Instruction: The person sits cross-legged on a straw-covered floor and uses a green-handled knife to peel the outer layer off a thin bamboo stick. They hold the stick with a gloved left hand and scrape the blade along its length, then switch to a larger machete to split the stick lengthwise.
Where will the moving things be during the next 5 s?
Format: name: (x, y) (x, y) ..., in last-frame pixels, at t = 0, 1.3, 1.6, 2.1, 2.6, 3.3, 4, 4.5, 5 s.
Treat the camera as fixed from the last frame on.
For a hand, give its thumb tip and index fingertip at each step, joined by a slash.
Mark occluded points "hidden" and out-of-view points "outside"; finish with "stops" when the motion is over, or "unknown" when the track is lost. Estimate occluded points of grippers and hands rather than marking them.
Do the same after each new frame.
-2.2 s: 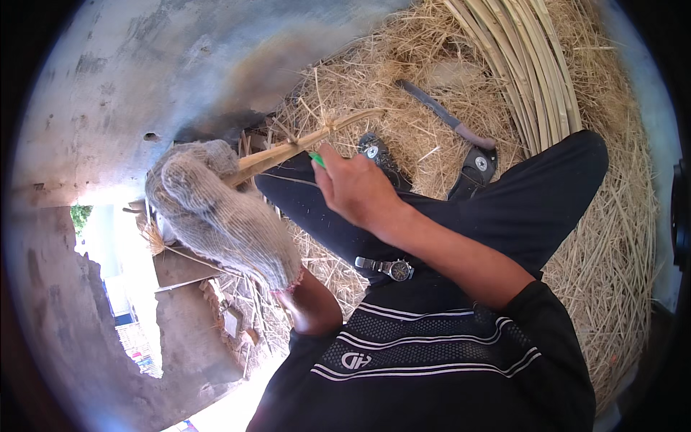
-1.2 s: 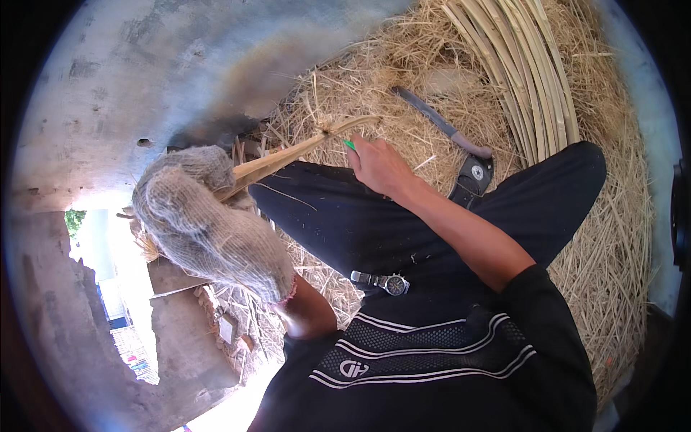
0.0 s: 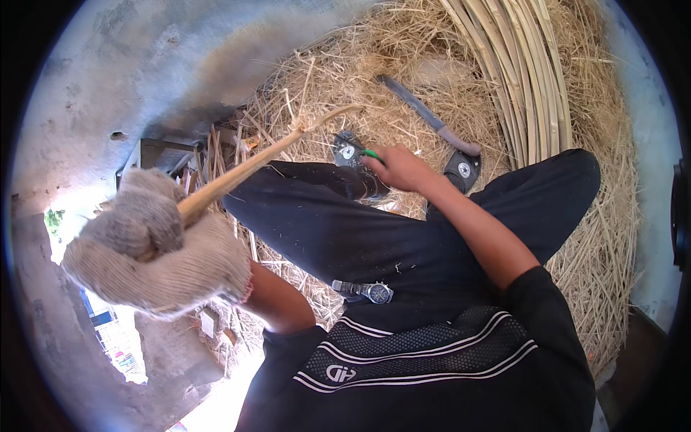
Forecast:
thin bamboo stick: (265, 158) (210, 68) (209, 86) (221, 92) (193, 89) (260, 79) (257, 80) (236, 98) (246, 87)
green-handled utility knife: (370, 153) (420, 145) stops
wooden-handled machete: (431, 118) (331, 109) (313, 57) (294, 74) (323, 115) (322, 114) (305, 105) (290, 122) (300, 113)
right hand: (365, 162)/(375, 163) (371, 172)/(388, 168) (371, 172)/(383, 176) (352, 174)/(367, 181) (370, 135)/(385, 180) (352, 163)/(365, 193) (344, 169)/(361, 189) (340, 174)/(360, 190) (342, 169)/(355, 186)

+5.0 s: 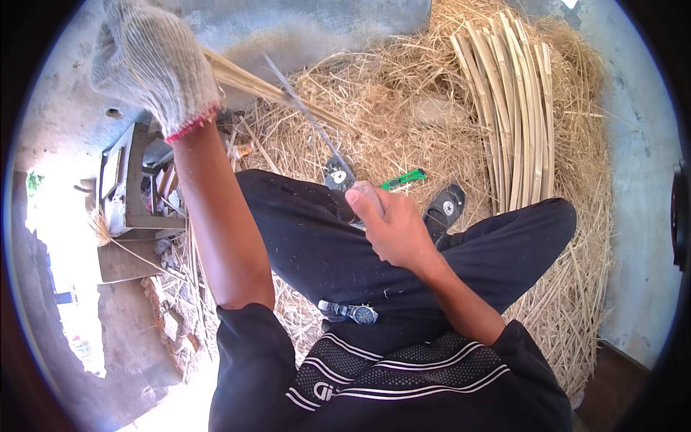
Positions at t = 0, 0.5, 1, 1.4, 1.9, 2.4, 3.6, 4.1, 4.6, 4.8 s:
thin bamboo stick: (272, 93) (278, 74) (283, 61) (403, 48) outside outside (464, 2) (455, 17) (458, 29) (482, 6)
wooden-handled machete: (321, 132) (355, 128) (363, 137) (422, 154) (423, 147) (417, 132) (444, 79) (422, 96) (443, 122) (451, 111)
left hand: (146, 12)/(142, 14) outside unknown
right hand: (350, 193)/(355, 211) (382, 151)/(386, 194) (376, 174)/(384, 200) (433, 196)/(443, 199) (434, 203)/(446, 214) (437, 194)/(439, 211) (455, 170)/(447, 195) (432, 169)/(427, 184) (437, 151)/(445, 165) (454, 147)/(452, 169)

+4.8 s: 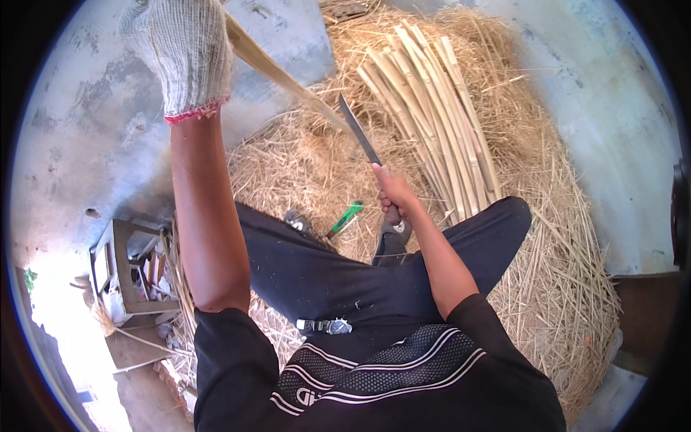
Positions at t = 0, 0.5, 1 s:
thin bamboo stick: (289, 83) (326, 78) (322, 64)
wooden-handled machete: (366, 147) (373, 164) (375, 173)
right hand: (378, 177)/(384, 196) (373, 184)/(384, 194) (374, 193)/(385, 201)

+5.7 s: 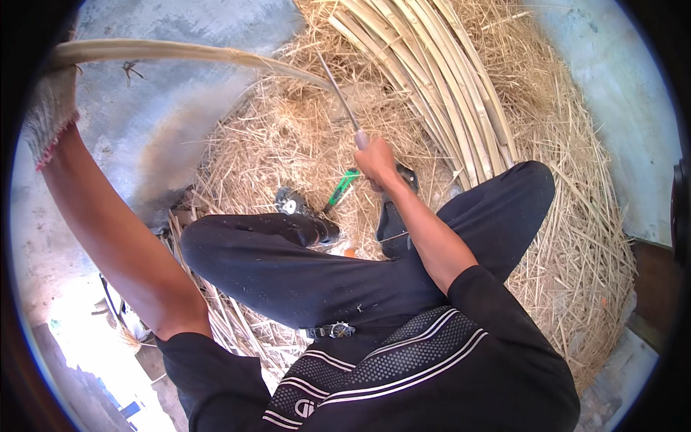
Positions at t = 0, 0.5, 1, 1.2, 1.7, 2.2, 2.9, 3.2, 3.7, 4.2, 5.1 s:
thin bamboo stick: hidden hidden hidden (172, 87) (149, 131) (131, 238) (162, 295) (153, 261) (169, 291) (170, 322) (182, 286)
green-handled utility knife: (340, 190) (340, 190) (335, 197) (340, 198) (345, 147) (364, 151) (239, 295) (252, 269) (229, 282) (228, 279) (238, 265)
wooden-handled machete: (348, 110) (371, 136) (388, 134) stops
right hand: (361, 156)/(364, 156) (373, 173)/(383, 172) (345, 182)/(344, 179) (351, 187)/(351, 182) (364, 148)/(362, 152) (381, 182)/(376, 167) (255, 299)/(263, 276) (267, 276)/(282, 263) (244, 294)/(260, 275) (243, 280)/(262, 265) (244, 263)/(261, 250)

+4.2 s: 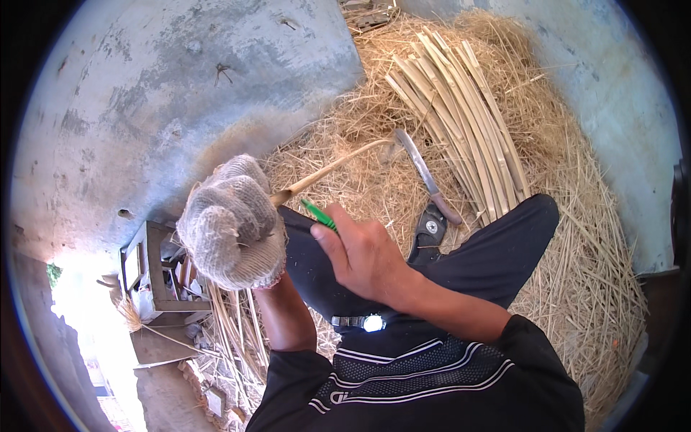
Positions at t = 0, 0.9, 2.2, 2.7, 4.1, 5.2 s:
thin bamboo stick: (318, 174) (312, 178) (309, 180) (301, 186) (306, 181) (307, 178)
green-handled utility knife: (317, 214) (322, 211) (342, 189) (297, 210) (344, 206) (295, 191)
left hand: (212, 208)/(234, 239) (189, 198)/(212, 233) (190, 198)/(214, 234) (177, 193)/(200, 231) (201, 182)/(219, 226) (174, 183)/(201, 218)
right hand: (323, 224)/(336, 222) (324, 216)/(334, 217) (338, 204)/(349, 206) (307, 219)/(322, 218) (343, 217)/(353, 216) (298, 209)/(313, 206)

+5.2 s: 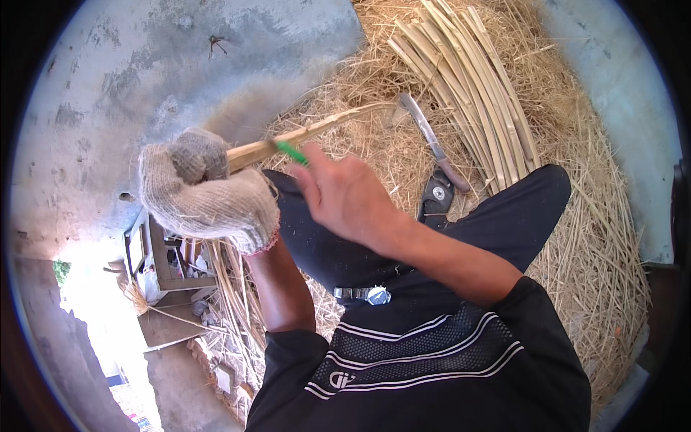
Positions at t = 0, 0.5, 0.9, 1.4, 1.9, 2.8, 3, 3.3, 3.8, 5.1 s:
thin bamboo stick: (300, 133) (318, 130) (330, 123) (315, 127) (326, 131) (323, 110) (328, 107) (338, 98) (324, 119) (346, 118)
green-handled utility knife: (292, 152) (393, 131) (350, 143) (344, 136) (362, 127) (446, 139) (364, 124) (403, 124) (379, 93) (377, 138)
left hand: (154, 148)/(183, 184) (177, 136)/(204, 184) (189, 149)/(212, 192) (176, 158)/(198, 198) (187, 154)/(205, 197) (170, 133)/(191, 173) (174, 133)/(194, 175) (172, 123)/(189, 172) (196, 129)/(207, 182) (259, 254)/(265, 211)
right hand: (295, 171)/(313, 168) (385, 140)/(396, 148) (342, 161)/(354, 159) (345, 154)/(356, 153) (364, 141)/(378, 140) (441, 146)/(445, 147) (365, 134)/(371, 132) (410, 143)/(413, 140) (356, 105)/(361, 112) (364, 156)/(376, 158)

